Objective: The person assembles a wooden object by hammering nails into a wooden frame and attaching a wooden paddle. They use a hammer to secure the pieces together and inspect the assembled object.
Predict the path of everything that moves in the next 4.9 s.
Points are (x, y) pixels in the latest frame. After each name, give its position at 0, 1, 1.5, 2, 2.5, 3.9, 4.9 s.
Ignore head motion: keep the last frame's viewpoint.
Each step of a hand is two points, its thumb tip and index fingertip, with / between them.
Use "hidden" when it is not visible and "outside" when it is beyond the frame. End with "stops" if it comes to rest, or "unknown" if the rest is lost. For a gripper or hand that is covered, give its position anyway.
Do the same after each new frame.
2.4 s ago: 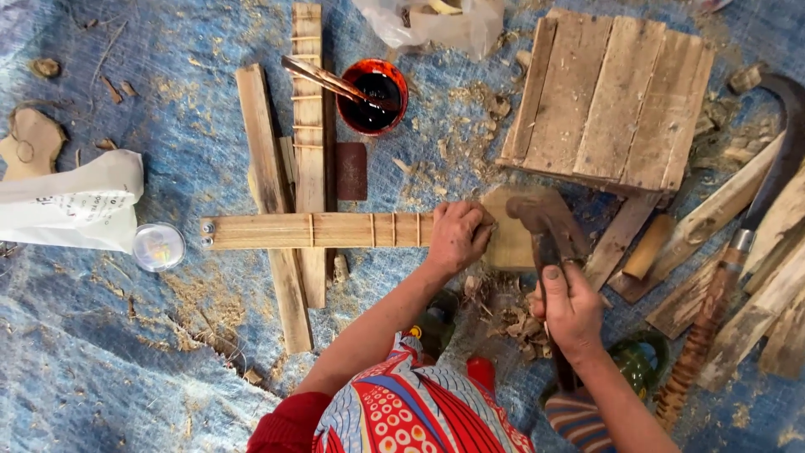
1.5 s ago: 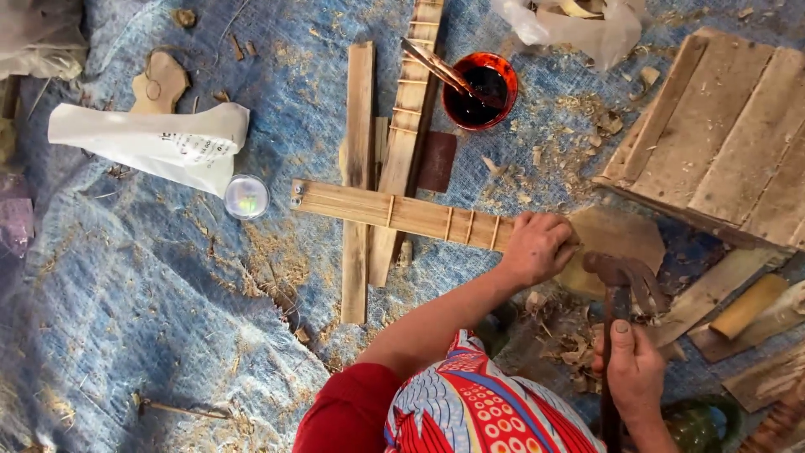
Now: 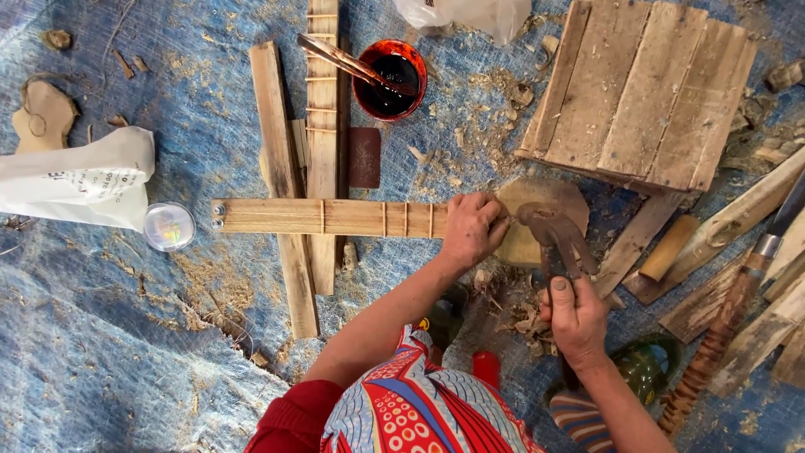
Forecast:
claw hammer: (557, 271) (651, 273) (629, 276) stops
wooden lute with octagonal paddle body: (409, 220) (412, 223) (410, 220) (414, 219) (413, 215) (407, 218) (383, 242)
plain long wooden slat: (284, 189) (284, 189) (284, 189) (284, 189) (284, 189) (284, 189) (243, 126)
left hand: (507, 219)/(503, 217) (464, 252)/(452, 197) (461, 244)/(454, 198) (463, 244)/(457, 198) (461, 241)/(457, 194) (339, 284)/(268, 262) (216, 270)/(183, 248)
right hand: (556, 273)/(544, 302) (638, 286)/(664, 286) (543, 235)/(545, 229) (516, 225)/(514, 218) (517, 226)/(521, 213) (484, 247)/(501, 225) (410, 254)/(381, 219)

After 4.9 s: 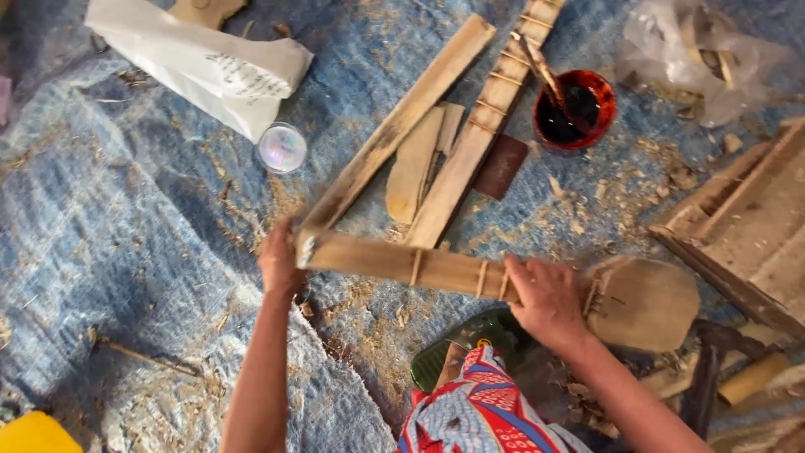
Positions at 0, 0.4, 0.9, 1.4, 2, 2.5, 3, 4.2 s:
claw hammer: (704, 384) (704, 384) (704, 384) (704, 384) (754, 415) (765, 407) (665, 355) (649, 319)
wooden lute with octagonal paddle body: (497, 281) (505, 320) (493, 311) (503, 293) (533, 312) (531, 305) stops
plain long wooden slat: (392, 130) (401, 138) (441, 160) stops
wooden slat with frets: (484, 120) (484, 120) (485, 145) (521, 159) stops
left hand: (312, 250)/(292, 218) (313, 249)/(302, 233) (444, 235)/(459, 208) (473, 249)/(475, 227) (578, 308)/(550, 266) (574, 304)/(546, 263) (575, 303)/(549, 261) (577, 305)/(562, 259)
right hand: (515, 300)/(507, 259) (502, 316)/(473, 294) (490, 312)/(469, 300) (513, 310)/(479, 284) (790, 438)/(803, 451) (760, 434)/(775, 444) (666, 387)/(670, 378) (635, 335)/(652, 345)

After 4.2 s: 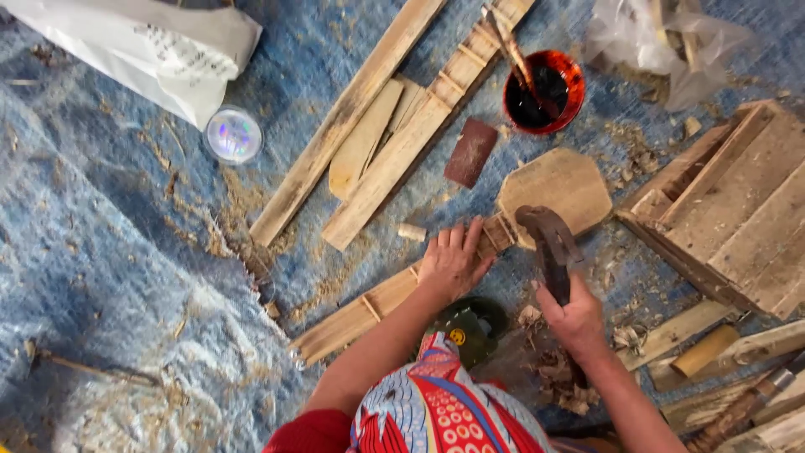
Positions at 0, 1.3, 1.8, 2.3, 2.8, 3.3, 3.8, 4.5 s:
claw hammer: (557, 274) (561, 295) (571, 284) (571, 285) (566, 311) (556, 303) (553, 299) (574, 300)
right hand: (536, 287)/(553, 296) (541, 308)/(555, 317) (550, 297)/(561, 305) (550, 301)/(560, 278) (546, 328)/(555, 330) (534, 316)/(541, 325) (535, 318)/(546, 325) (547, 312)/(563, 287)

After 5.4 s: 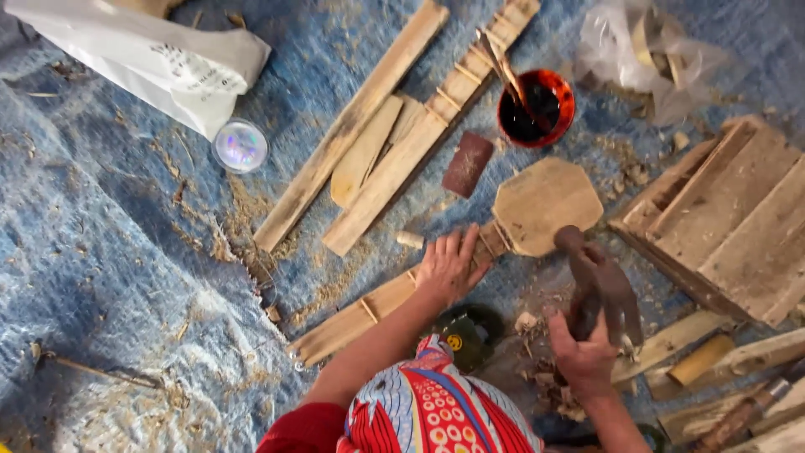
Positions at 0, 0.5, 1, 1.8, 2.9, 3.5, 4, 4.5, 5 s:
claw hammer: (584, 308) (555, 302) (548, 284) (542, 287) (564, 309) (553, 291) (570, 303) (567, 303) (554, 291)
right hand: (554, 314)/(565, 304) (531, 310)/(536, 315) (528, 297)/(532, 306) (524, 290)/(531, 309) (537, 316)/(542, 323) (530, 304)/(534, 311) (547, 309)/(550, 315) (542, 306)/(547, 321) (532, 300)/(538, 310)

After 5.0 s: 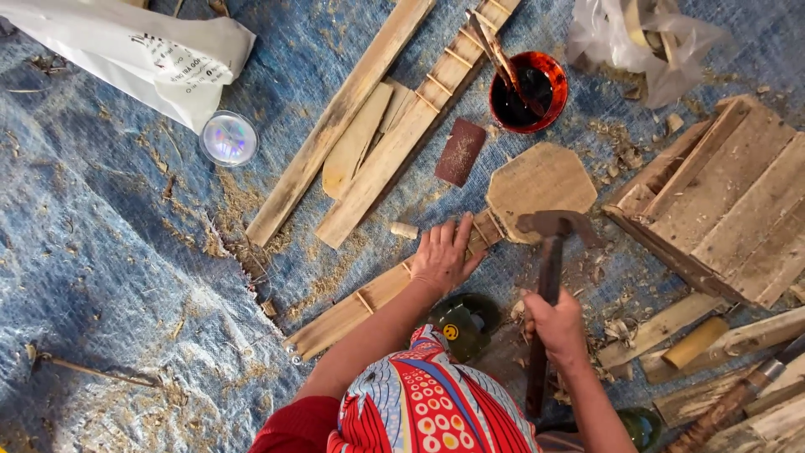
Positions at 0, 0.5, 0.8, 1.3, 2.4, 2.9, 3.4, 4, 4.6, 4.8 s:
claw hammer: (548, 284) (572, 306) (548, 273) (558, 306) (547, 292) (578, 317) (548, 286) (575, 297) (533, 264) (561, 293)
right hand: (527, 293)/(533, 304) (544, 313)/(551, 319) (526, 280)/(536, 281) (537, 321)/(545, 331) (529, 305)/(536, 311) (555, 337)/(578, 321) (532, 303)/(538, 305) (545, 294)/(558, 291) (516, 278)/(524, 288) (538, 303)/(547, 312)

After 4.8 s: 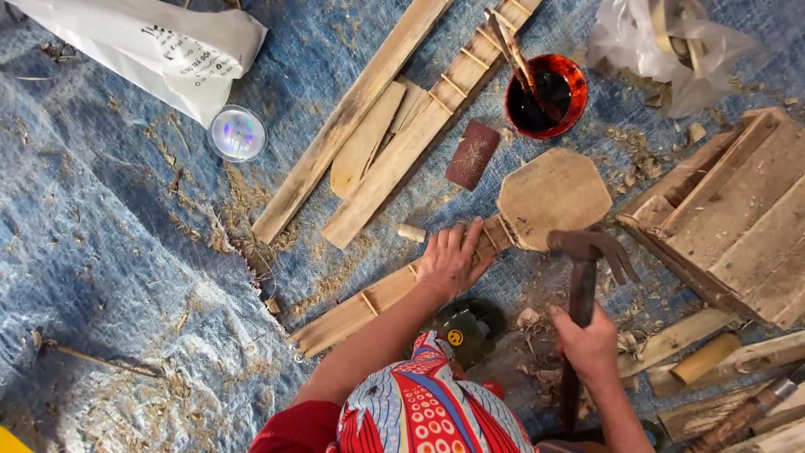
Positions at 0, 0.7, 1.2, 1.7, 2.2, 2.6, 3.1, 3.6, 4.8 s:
claw hammer: (580, 302) (585, 306) (561, 288) (570, 303) (577, 307) (569, 292) (553, 277) (542, 264) (561, 280)
right hand: (556, 311)/(564, 321) (559, 314)/(567, 321) (548, 294)/(550, 287) (550, 302)/(558, 304) (557, 306)/(565, 309) (544, 300)/(551, 308) (535, 287)/(546, 295) (529, 283)/(543, 280) (543, 281)/(553, 294)

